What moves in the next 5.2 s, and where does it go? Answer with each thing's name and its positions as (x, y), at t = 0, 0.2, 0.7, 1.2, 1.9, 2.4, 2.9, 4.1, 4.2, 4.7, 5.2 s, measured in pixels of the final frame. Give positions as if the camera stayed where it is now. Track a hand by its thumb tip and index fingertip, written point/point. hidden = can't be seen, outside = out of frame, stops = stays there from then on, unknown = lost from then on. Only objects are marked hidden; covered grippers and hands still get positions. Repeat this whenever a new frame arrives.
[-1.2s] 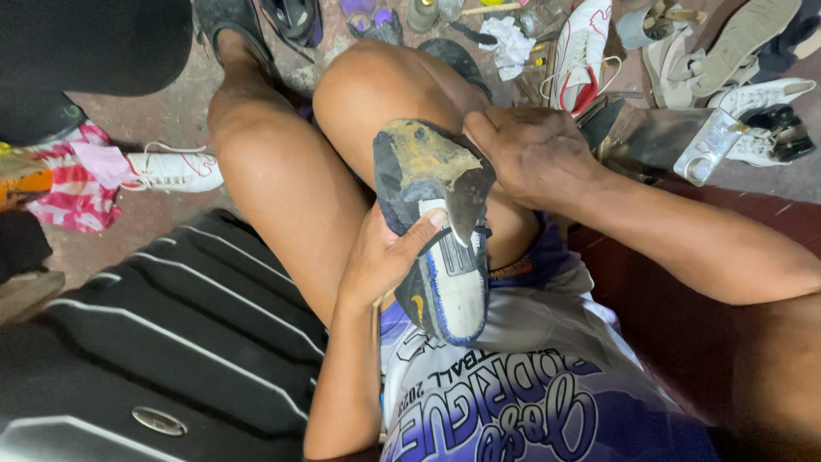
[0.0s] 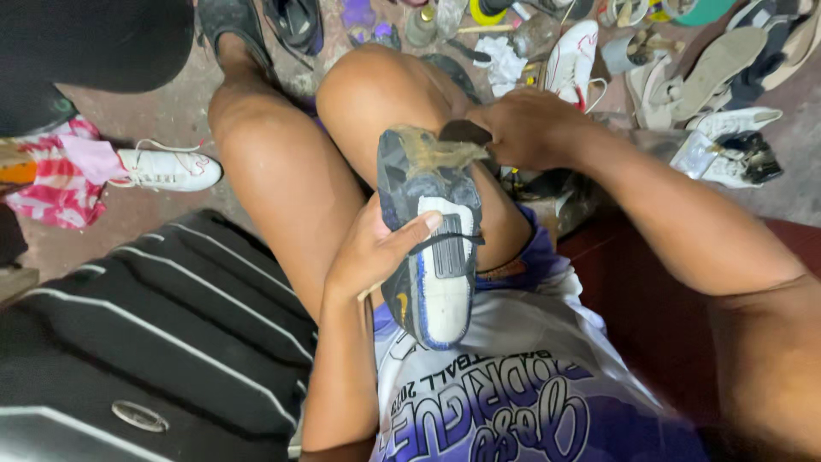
black and white sneaker with stripped sole: (431, 234) (428, 229) (430, 215) (430, 211) (441, 208) (440, 222) (452, 236) (433, 225) (428, 227) (451, 244) (445, 215)
wide curved-blade knife: (467, 135) (467, 121) (472, 170) (457, 171) (502, 11) (525, 108) (506, 74) (479, 160) (478, 156) (523, 152) (478, 125)
left hand: (437, 218)/(432, 184) (433, 213)/(429, 184) (435, 197)/(427, 170) (438, 197)/(431, 176) (445, 201)/(435, 168) (445, 201)/(437, 170) (466, 225)/(449, 185) (410, 172)/(420, 156) (403, 165)/(419, 155) (297, 134)/(351, 110) (354, 160)/(434, 118)
right hand: (490, 145)/(475, 125) (495, 131)/(484, 108) (512, 163)/(498, 130) (476, 156)/(463, 104) (475, 49)/(475, 36) (476, 178)/(465, 119) (448, 126)/(458, 121) (442, 194)/(422, 156) (442, 192)/(422, 156) (480, 205)/(451, 157) (446, 151)/(429, 105)

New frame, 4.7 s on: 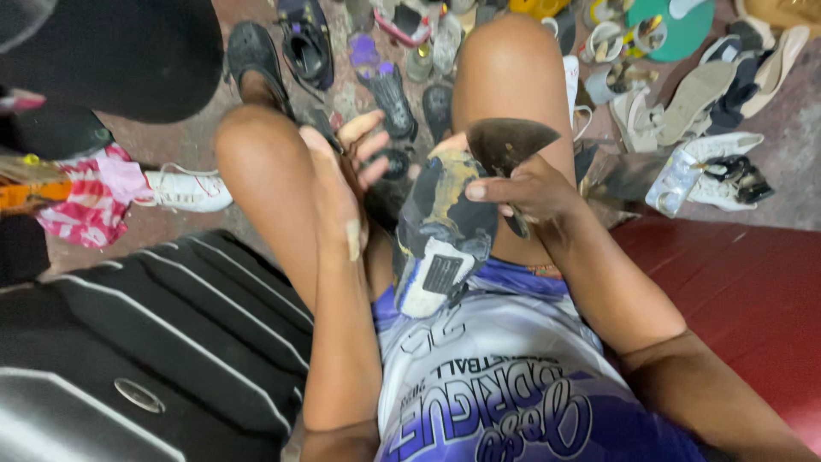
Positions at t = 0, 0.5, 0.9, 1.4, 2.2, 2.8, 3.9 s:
black and white sneaker with stripped sole: (443, 231) (438, 207) (412, 204) (418, 200) (421, 228) (431, 242) (421, 241)
wide curved-blade knife: (505, 149) (467, 127) (553, 82) (462, 126) (469, 120) (382, 119) (386, 101)
left hand: (311, 132)/(359, 119) (359, 153)/(430, 126) (313, 154)/(398, 133) (355, 142)/(418, 131) (376, 104)/(421, 152) (378, 127)/(436, 133) (340, 123)/(403, 112)
right hand: (468, 193)/(444, 156) (439, 147)/(426, 111) (499, 106)/(479, 106) (462, 133)/(450, 123) (475, 98)/(463, 94) (379, 113)/(407, 103) (388, 96)/(395, 65)

